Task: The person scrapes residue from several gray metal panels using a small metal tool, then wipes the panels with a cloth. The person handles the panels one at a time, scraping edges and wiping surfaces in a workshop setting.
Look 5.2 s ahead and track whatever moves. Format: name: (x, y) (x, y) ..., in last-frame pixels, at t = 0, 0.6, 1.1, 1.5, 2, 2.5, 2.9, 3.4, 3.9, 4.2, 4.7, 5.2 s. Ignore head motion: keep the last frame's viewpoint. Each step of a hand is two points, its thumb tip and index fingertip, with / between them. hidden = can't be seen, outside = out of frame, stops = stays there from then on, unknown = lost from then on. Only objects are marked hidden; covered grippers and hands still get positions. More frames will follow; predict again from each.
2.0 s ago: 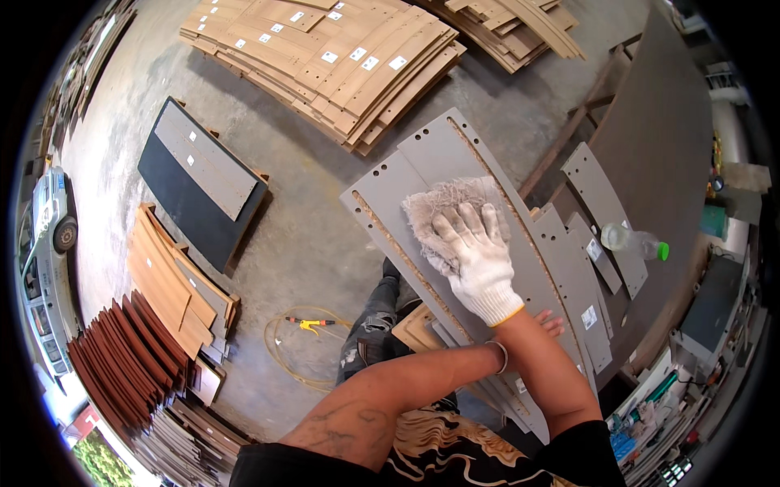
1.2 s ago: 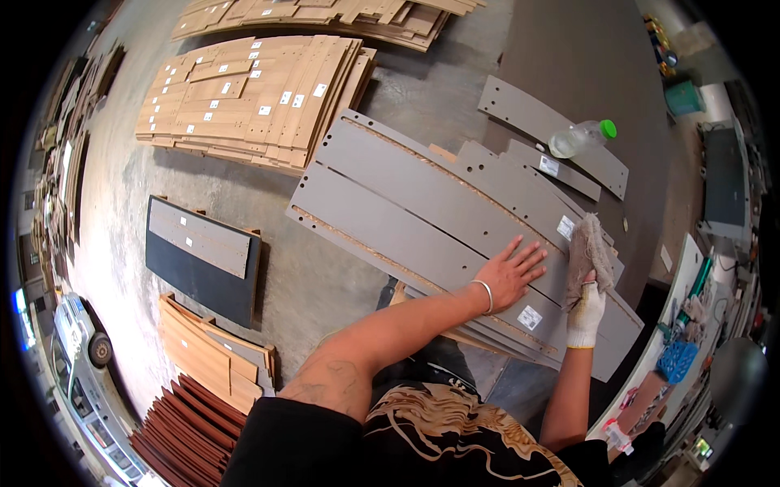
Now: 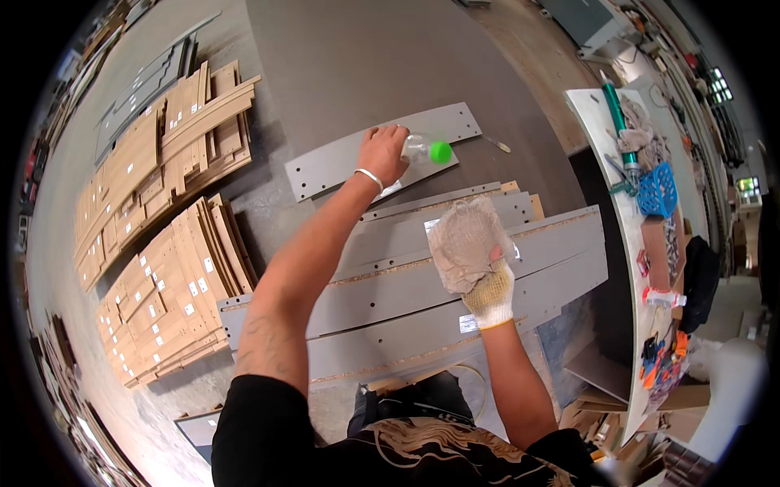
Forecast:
gray-beige wiping cloth: (468, 241) (423, 217) (406, 214) (451, 242) (370, 246) (266, 340) (248, 332) (267, 336) (250, 332) (259, 338) (332, 358) (294, 375)
clear plastic bottle with green cap: (416, 150) (359, 159) (342, 163) (332, 152) (334, 159) stops
left hand: (402, 159)/(400, 137) (369, 175)/(373, 168) (324, 167)/(335, 149) (344, 178)/(326, 164) (478, 295)/(460, 265) (473, 275)/(463, 253) (483, 267)/(470, 245) (485, 260)/(473, 241) (489, 264)/(485, 244) (486, 268)/(483, 243) (493, 249)/(479, 231) (488, 257)/(483, 236)
right hand: (500, 244)/(475, 229) (469, 210)/(429, 190) (457, 209)/(422, 196) (502, 238)/(469, 224) (387, 281)/(372, 254) (292, 357)/(271, 343) (276, 351)/(253, 339) (282, 357)/(258, 343) (276, 348)/(253, 335) (277, 343)/(257, 344) (358, 375)/(330, 369) (313, 389)/(290, 382)

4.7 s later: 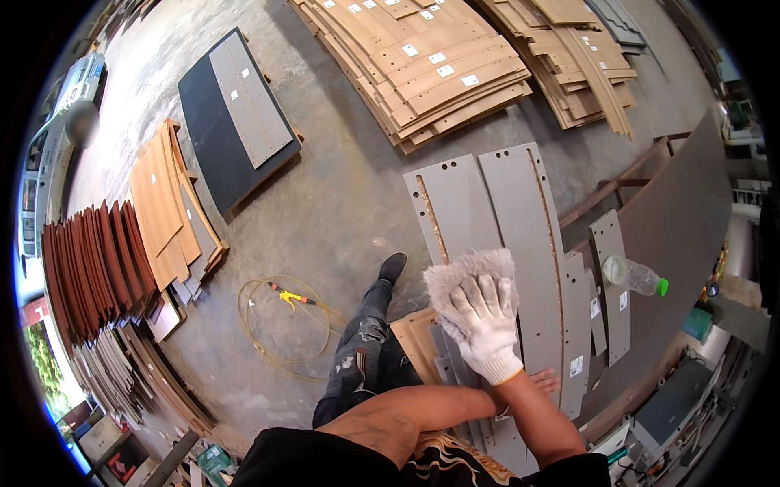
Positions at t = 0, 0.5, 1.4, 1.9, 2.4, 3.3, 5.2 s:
gray-beige wiping cloth: (470, 287) (440, 236) (462, 150) (462, 160) (423, 184) (514, 254) (570, 404)
left hand: (539, 401)/(554, 388) (538, 401)/(552, 393) (524, 371)/(546, 371) (520, 397)/(535, 394) (532, 369)/(555, 368) (517, 397)/(541, 381) (497, 352)/(523, 339)
right hand: (449, 318)/(455, 286) (422, 262)/(426, 227) (435, 165)/(448, 139) (441, 185)/(445, 156) (408, 223)/(408, 188) (492, 279)/(505, 252) (558, 399)/(568, 408)

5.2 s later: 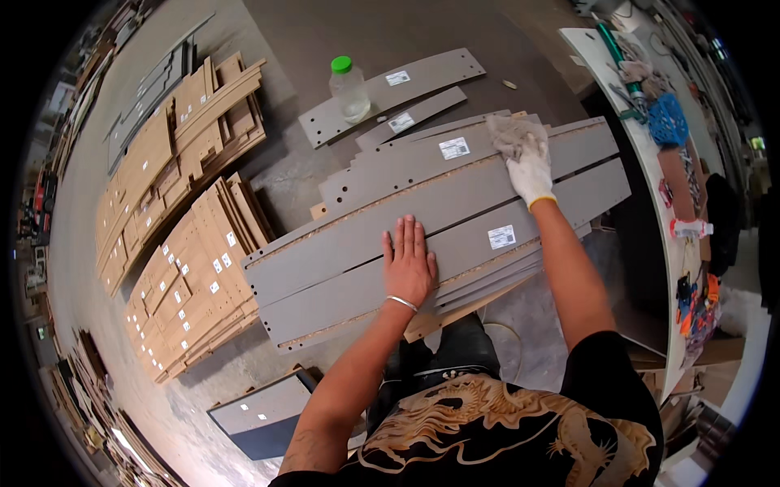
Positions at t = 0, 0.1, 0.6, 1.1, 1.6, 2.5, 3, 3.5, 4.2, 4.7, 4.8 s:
gray-beige wiping cloth: (517, 138) (541, 132) (445, 290) (556, 227) (514, 257) (503, 254) (435, 292) (378, 310) (354, 320) (548, 199) (477, 221)
left hand: (434, 254)/(420, 226) (428, 251)/(415, 224) (434, 229)/(430, 192) (445, 218)/(446, 186) (438, 218)/(444, 191) (437, 218)/(445, 192) (451, 213)/(461, 187) (464, 219)/(467, 183) (453, 223)/(459, 184) (459, 230)/(453, 181) (454, 235)/(439, 185)
right hand: (509, 155)/(523, 137) (529, 140)/(544, 134) (433, 321)/(438, 293) (538, 240)/(560, 221) (513, 268)/(523, 246) (491, 279)/(498, 251) (426, 315)/(432, 288) (377, 334)/(378, 307) (360, 341)/(348, 317) (533, 214)/(548, 196) (486, 237)/(490, 206)

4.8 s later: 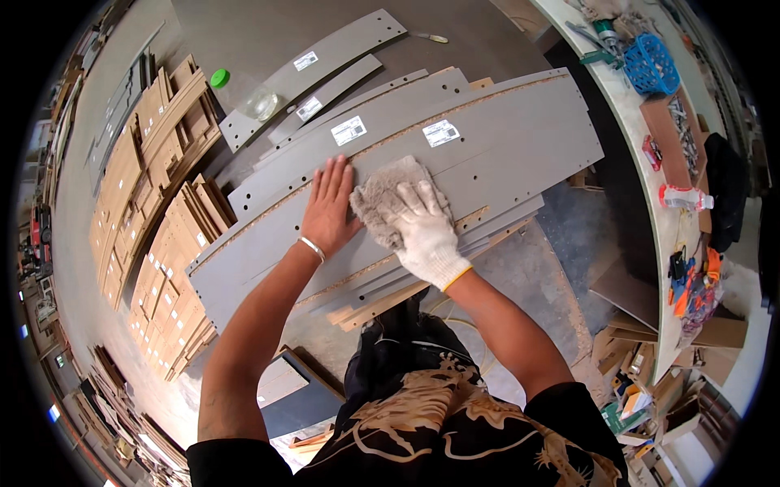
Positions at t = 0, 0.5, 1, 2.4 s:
gray-beige wiping cloth: (396, 201) (480, 167) (391, 206) (521, 135)
left hand: (370, 220)/(344, 168) (343, 259)/(299, 227) (343, 255)/(301, 223) (325, 246)/(287, 242)
right hand: (407, 218)/(412, 182) (450, 205)/(440, 175) (395, 236)/(391, 209) (514, 169)/(519, 135)

